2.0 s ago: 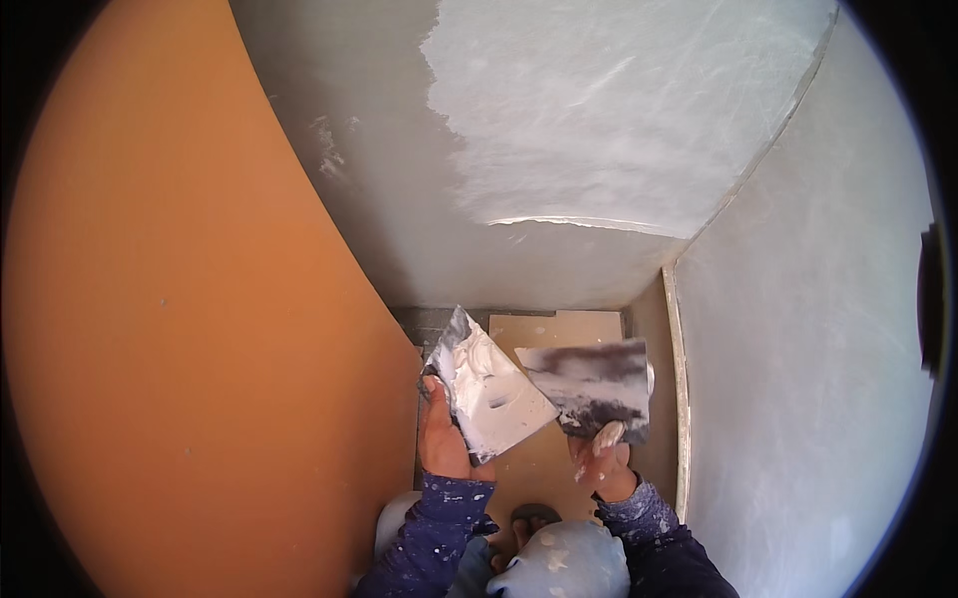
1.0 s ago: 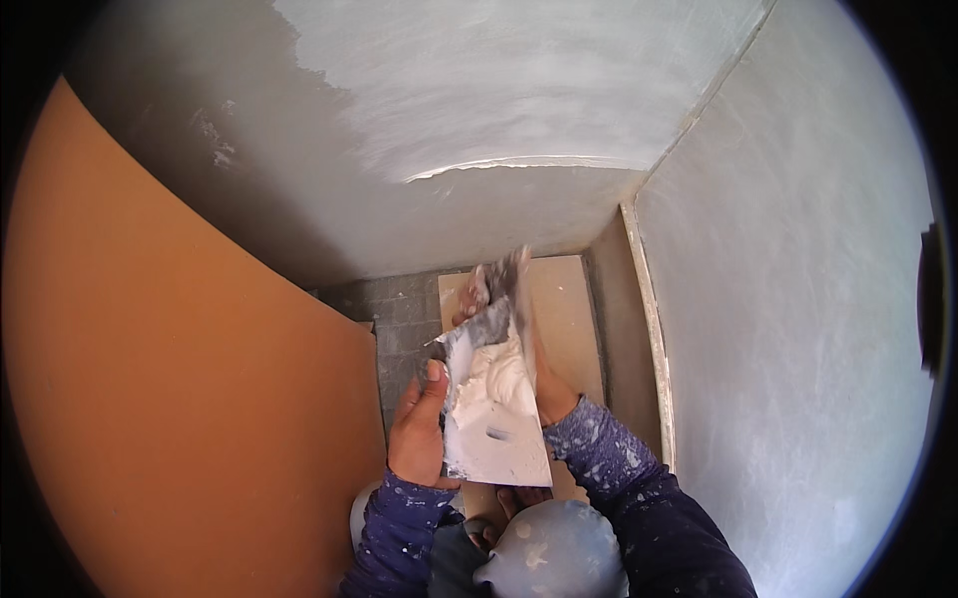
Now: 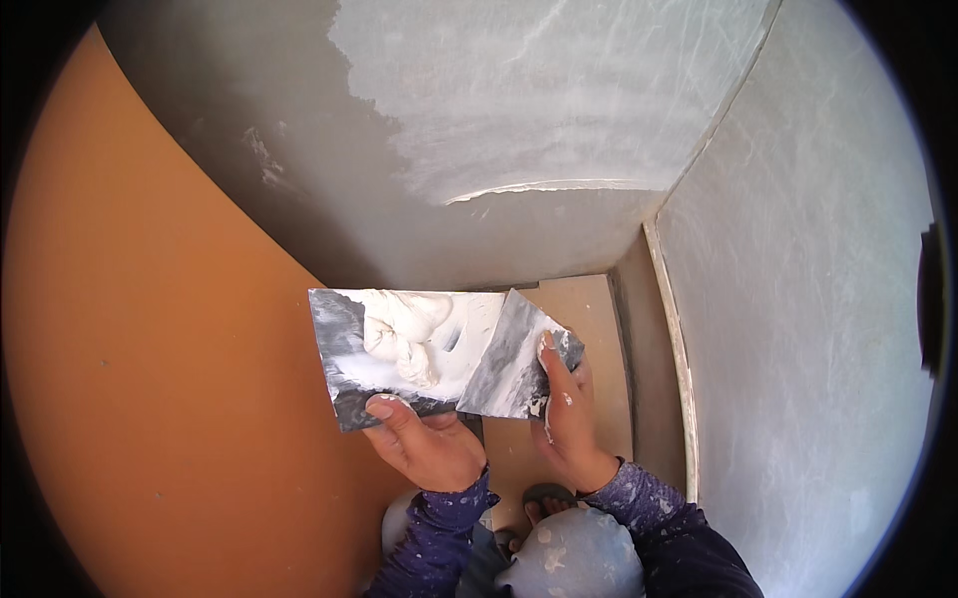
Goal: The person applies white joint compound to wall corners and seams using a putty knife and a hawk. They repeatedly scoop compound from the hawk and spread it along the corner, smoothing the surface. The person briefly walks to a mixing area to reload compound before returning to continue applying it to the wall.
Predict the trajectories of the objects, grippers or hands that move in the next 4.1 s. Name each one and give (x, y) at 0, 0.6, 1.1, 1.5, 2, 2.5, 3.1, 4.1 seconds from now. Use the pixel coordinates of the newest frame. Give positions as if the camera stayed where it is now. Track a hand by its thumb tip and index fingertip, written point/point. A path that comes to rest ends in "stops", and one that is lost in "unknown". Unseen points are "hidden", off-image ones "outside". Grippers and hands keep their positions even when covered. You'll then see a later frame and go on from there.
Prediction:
wide steel plastering blade (hawk): (404, 353) (464, 372) (469, 369) (450, 355) (453, 385) (421, 364) (379, 381) (393, 407)
smaller steel putty blade: (519, 360) (519, 351) (526, 355) (586, 296) (511, 398) (533, 375) (586, 288) (597, 224)
left hand: (362, 401)/(361, 363) (449, 410)/(438, 365) (460, 405)/(463, 365) (435, 373)/(436, 352) (425, 370)/(445, 347) (388, 362)/(393, 343) (330, 397)/(314, 373) (345, 414)/(331, 392)
right hand: (545, 342)/(534, 335) (531, 332)/(514, 332) (545, 355)/(534, 337) (627, 294)/(603, 272) (519, 439)/(486, 452) (563, 414)/(515, 393) (586, 315)/(582, 284) (575, 230)/(604, 220)

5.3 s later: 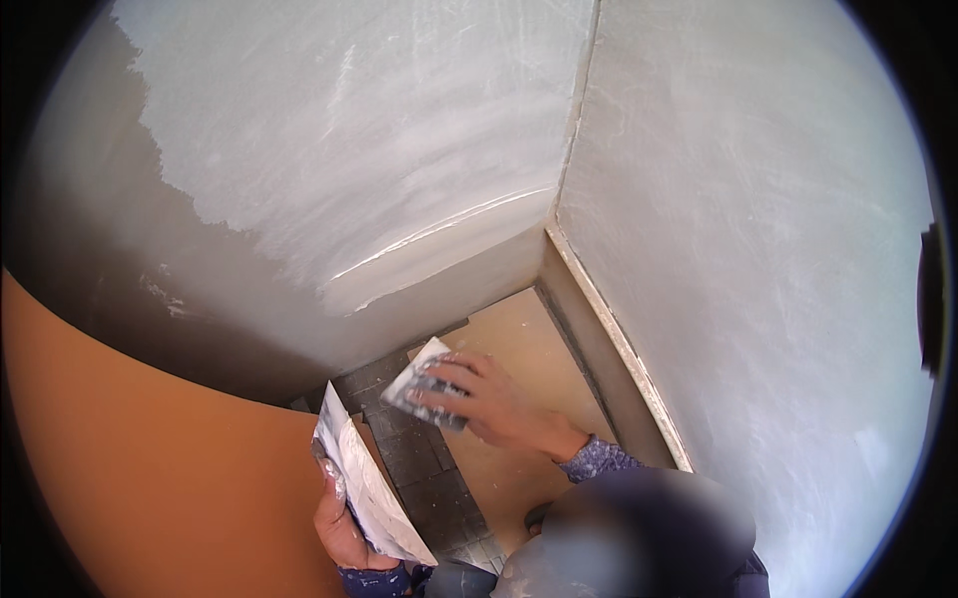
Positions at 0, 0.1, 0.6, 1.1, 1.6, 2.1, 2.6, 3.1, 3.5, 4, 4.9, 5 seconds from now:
wide steel plastering blade (hawk): (362, 487) (367, 485) (378, 485) (371, 523) (367, 485) (392, 424) (374, 513) (393, 582) (391, 589) (386, 429) (340, 420) (307, 436)
smaller steel putty blade: (428, 386) (495, 307) (557, 204) (385, 273) (329, 349) (437, 446) (560, 220) (466, 220) (309, 338) (510, 372) (442, 413) (455, 403)
left hand: (322, 470)/(340, 449) (325, 472)/(343, 449) (331, 473)/(348, 447) (319, 519)/(332, 487) (330, 486)/(339, 457) (361, 426)/(388, 402) (347, 514)/(356, 481) outside/(381, 574) outside/(369, 567) (339, 444)/(353, 412) (304, 445)/(294, 421) (268, 461)/(251, 436)
right hand: (467, 404)/(427, 388) (501, 331)/(490, 301) (546, 218)/(558, 200) (370, 306)/(395, 257) (342, 375)/(334, 333) (449, 467)/(413, 480) (549, 232)/(562, 205) (441, 250)/(477, 205) (318, 362)/(304, 319) (493, 431)/(481, 394) (494, 443)/(437, 444) (488, 422)/(447, 408)

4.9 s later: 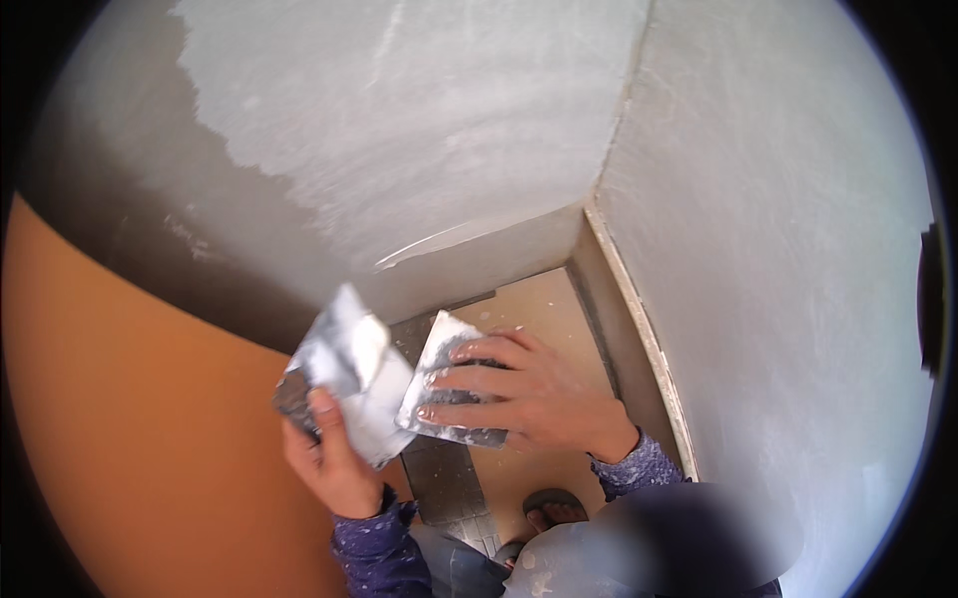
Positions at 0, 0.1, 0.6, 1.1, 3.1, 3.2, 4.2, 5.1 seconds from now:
wide steel plastering blade (hawk): (349, 377) (314, 390) (333, 401) (326, 403) (351, 409) (350, 410) (387, 388) (398, 393)
smaller steel putty blade: (457, 383) (471, 375) (578, 230) (542, 234) (543, 227) (532, 230) (468, 338) (493, 389)
left hand: (308, 398)/(302, 373) (269, 411)/(256, 385) (290, 408)/(282, 389) (287, 412)/(276, 396) (329, 402)/(337, 383) (330, 403)/(338, 381) (351, 388)/(364, 364) (364, 382)/(369, 368)
right hand: (506, 421)/(447, 414) (502, 399)/(462, 378) (573, 247)/(582, 228) (523, 244)/(547, 227) (530, 241)/(548, 218) (518, 245)/(537, 220) (457, 372)/(447, 345) (522, 423)/(458, 408)

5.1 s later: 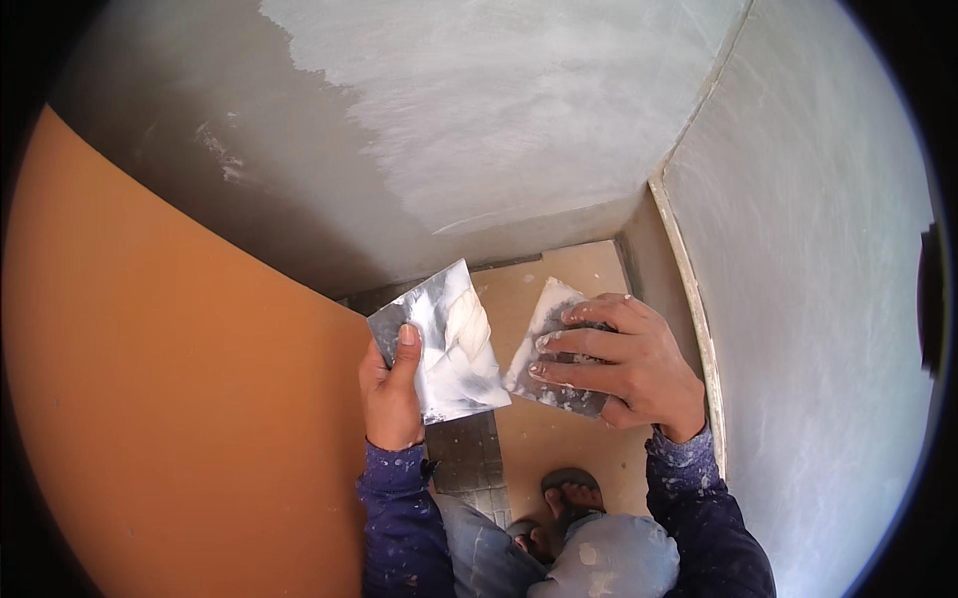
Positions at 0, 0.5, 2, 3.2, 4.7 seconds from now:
wide steel plastering blade (hawk): (446, 347) (395, 341) (391, 352) (405, 356) (432, 340)
smaller steel putty blade: (564, 351) (610, 251) (420, 275) (602, 215) hidden
left hand: (410, 331)/(412, 315) (350, 335)/(346, 315) (350, 351)/(363, 329) (373, 340)/(389, 332) (380, 338)/(407, 309)
right hand: (589, 392)/(526, 370) (606, 266)/(608, 246) (417, 292)/(424, 268) (586, 225)/(607, 209) (488, 374)/(475, 328)

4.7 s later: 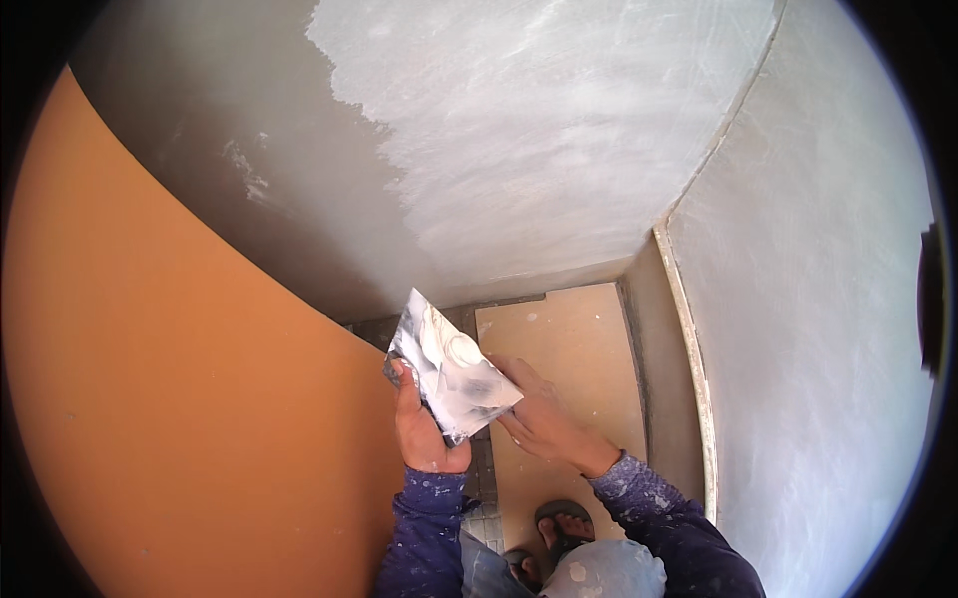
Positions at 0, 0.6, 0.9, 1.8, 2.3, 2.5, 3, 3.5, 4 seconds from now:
wide steel plastering blade (hawk): (448, 371) (516, 394) (501, 378) (455, 369) (428, 347) (418, 346) (401, 349) (435, 362) (412, 378)
smaller steel putty blade: hidden (554, 381) (568, 360) (626, 269) (579, 276) (534, 286) (424, 297) (499, 387) (623, 285)
left hand: (397, 365)/(423, 338) (489, 417)/(525, 383) (475, 413)/(496, 383) (445, 383)/(445, 374) (420, 362)/(418, 355) (411, 361)/(408, 354) (386, 362)/(377, 350) (423, 365)/(443, 349) (383, 362)/(398, 354)
right hand: (499, 406)/(490, 361) (572, 366)/(549, 363) (595, 350)/(572, 347) (618, 277)/(629, 271) (565, 280)/(586, 270) (519, 288)/(543, 279) (411, 309)/(428, 297) (515, 415)/(490, 400) (614, 292)/(624, 279)

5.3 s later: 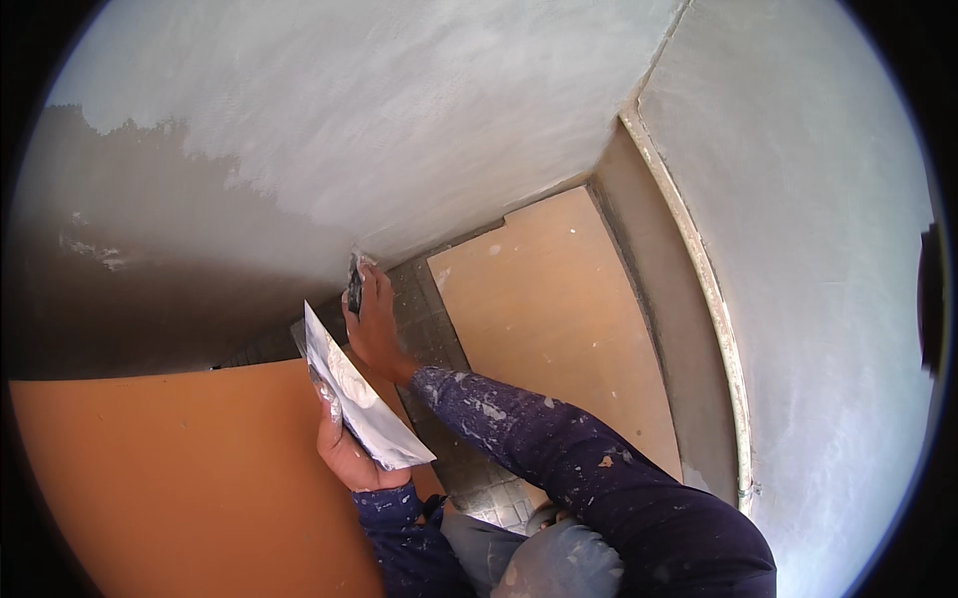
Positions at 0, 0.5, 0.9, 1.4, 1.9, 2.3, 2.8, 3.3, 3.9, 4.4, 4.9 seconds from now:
wide steel plastering blade (hawk): (356, 398) (399, 373) (408, 382) (424, 373) (441, 384) (470, 389) (347, 381) (458, 401) (400, 407) (463, 398) (416, 375)
smaller steel putty blade: (355, 283) (474, 367) (475, 354) (493, 366) (514, 331) (498, 324) (504, 365) (558, 268) (515, 345) (502, 358) (568, 249)
left hand: (317, 393)/(327, 369) (354, 375)/(374, 343) (367, 375)/(392, 342) (372, 374)/(394, 341) (395, 375)/(420, 345) (424, 371)/(436, 354) (302, 428)/(286, 396) (426, 396)/(429, 379) (349, 390)/(358, 354) (448, 425)/(458, 386) (414, 395)/(412, 378)
right hand: (349, 297)/(364, 264) (482, 397)/(455, 372) (497, 385)/(446, 381) (511, 403)/(499, 358) (527, 298)/(518, 287) (493, 314)/(470, 324) (542, 330)/(519, 325) (622, 284)/(575, 230) (536, 383)/(493, 381) (528, 343)/(496, 351) (571, 258)/(564, 249)

